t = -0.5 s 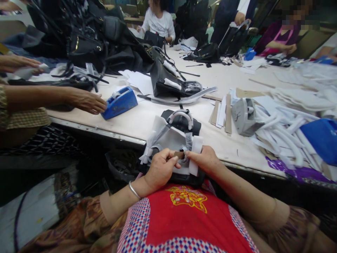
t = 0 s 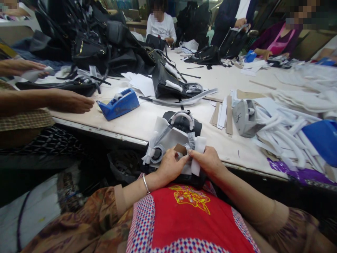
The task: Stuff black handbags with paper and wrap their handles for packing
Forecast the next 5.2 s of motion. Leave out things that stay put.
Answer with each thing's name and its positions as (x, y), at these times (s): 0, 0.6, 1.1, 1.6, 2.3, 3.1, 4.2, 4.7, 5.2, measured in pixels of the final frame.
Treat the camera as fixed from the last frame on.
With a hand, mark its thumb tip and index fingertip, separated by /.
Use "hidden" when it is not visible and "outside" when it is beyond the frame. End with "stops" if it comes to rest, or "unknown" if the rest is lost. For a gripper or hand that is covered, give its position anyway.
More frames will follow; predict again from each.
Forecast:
brown and white cardboard strip: (181, 149) (182, 153) (185, 154) (187, 156) (210, 167) (184, 164) hidden (188, 161) (188, 161)
left hand: (188, 156)/(184, 156) (192, 158)/(190, 163) (191, 158)/(190, 164) (196, 163)/(193, 159) (195, 163)/(189, 165) (191, 165)/(192, 168) (189, 167)/(189, 169) (192, 162)/(189, 163) (191, 163)/(192, 164)
right hand: (189, 150)/(190, 152) (193, 156)/(193, 155) (197, 157)/(196, 157) (201, 160)/(199, 155) (218, 176)/(206, 161) (183, 163)/(187, 164) (185, 167)/(187, 171) (209, 179)/(206, 177) (183, 163)/(184, 163)

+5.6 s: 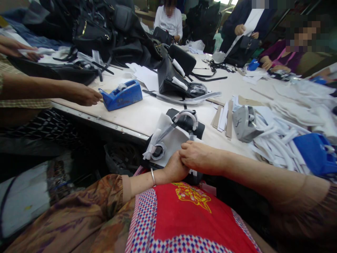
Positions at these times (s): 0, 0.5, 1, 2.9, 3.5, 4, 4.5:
black handbag with wrapped handle: (176, 142) (178, 142) (181, 142) (184, 145) (184, 142) (182, 143) (186, 144)
left hand: (188, 162)/(193, 163) (191, 162)/(187, 167) (194, 166)/(192, 165) (200, 160)/(197, 159) (195, 162)/(191, 165) stops
right hand: (184, 162)/(188, 164) (197, 165)/(190, 162) (199, 166)/(191, 161) (258, 131)/(256, 136) (199, 163)/(198, 169) (199, 161)/(199, 167) (200, 162)/(194, 164)

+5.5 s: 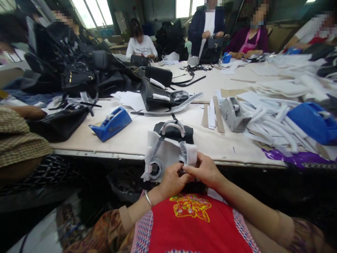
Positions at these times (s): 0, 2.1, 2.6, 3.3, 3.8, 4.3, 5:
black handbag with wrapped handle: (173, 155) (176, 157) (175, 158) (169, 161) (178, 140) (184, 152) (180, 160)
brown and white cardboard strip: (189, 169) (189, 158) (190, 163) hidden hidden hidden hidden
left hand: (191, 174)/(188, 174) (176, 137)/(173, 138) (138, 155)/(138, 158) (142, 165)/(160, 164) (170, 180)/(194, 142) (202, 203)/(216, 195) (175, 135)/(174, 128)
right hand: (184, 168)/(185, 160) (189, 139)/(192, 145) (195, 161)/(201, 163) (183, 192)/(176, 164) (183, 177)/(193, 152) (229, 218)/(225, 217) (189, 147)/(190, 134)

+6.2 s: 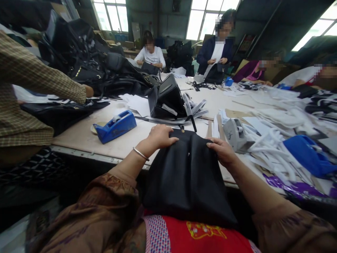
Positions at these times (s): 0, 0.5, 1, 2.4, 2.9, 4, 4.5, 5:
black handbag with wrapped handle: (189, 177) (194, 183) (194, 183) (191, 181) (185, 178) (196, 180) (202, 192) (199, 190)
left hand: (180, 139)/(176, 135) (191, 164)/(191, 158) (195, 163)/(198, 158) (140, 153)/(136, 160) (158, 154)/(154, 145) (221, 144)/(221, 142) (209, 153)/(213, 145) (214, 151)/(222, 151)
right hand: (207, 144)/(206, 141) (194, 156)/(207, 164) (202, 169)/(203, 171) (203, 164)/(207, 176) (207, 163)/(211, 157) (213, 196)/(213, 181) (231, 203)/(226, 198) (233, 203)/(229, 199)

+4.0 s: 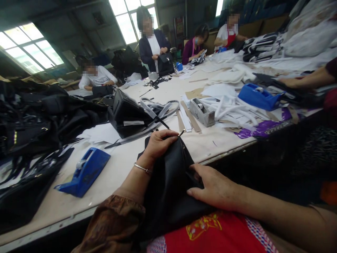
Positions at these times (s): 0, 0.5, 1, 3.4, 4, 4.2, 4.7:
black handbag with wrapped handle: (171, 186) (175, 197) (174, 194) (178, 186) stops
left hand: (178, 138)/(179, 135) (167, 156)/(173, 142) (176, 147)/(184, 142) (143, 158)/(141, 153) (143, 163)/(142, 158) (165, 169)/(170, 160) (182, 183)/(175, 161)
right hand: (191, 191)/(189, 174) (202, 191)/(199, 188) (207, 187)/(204, 185) (180, 157)/(180, 155) (181, 158)/(182, 157) (181, 157)/(182, 157) (176, 158)/(175, 150)

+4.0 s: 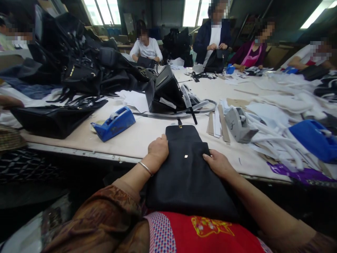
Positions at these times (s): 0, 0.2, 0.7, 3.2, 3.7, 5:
white paper sheet: hidden hidden hidden (243, 85) (181, 139) (183, 142)
left hand: (167, 140)/(166, 136) (188, 156)/(195, 150) (200, 176)/(198, 154) (194, 162)/(206, 151) (196, 170)/(199, 158) (194, 169)/(196, 159)
right hand: (204, 154)/(204, 155) (205, 154)/(204, 154) (202, 152)/(203, 145) (245, 91)/(243, 98) (191, 148)/(189, 149) (180, 146)/(176, 142)

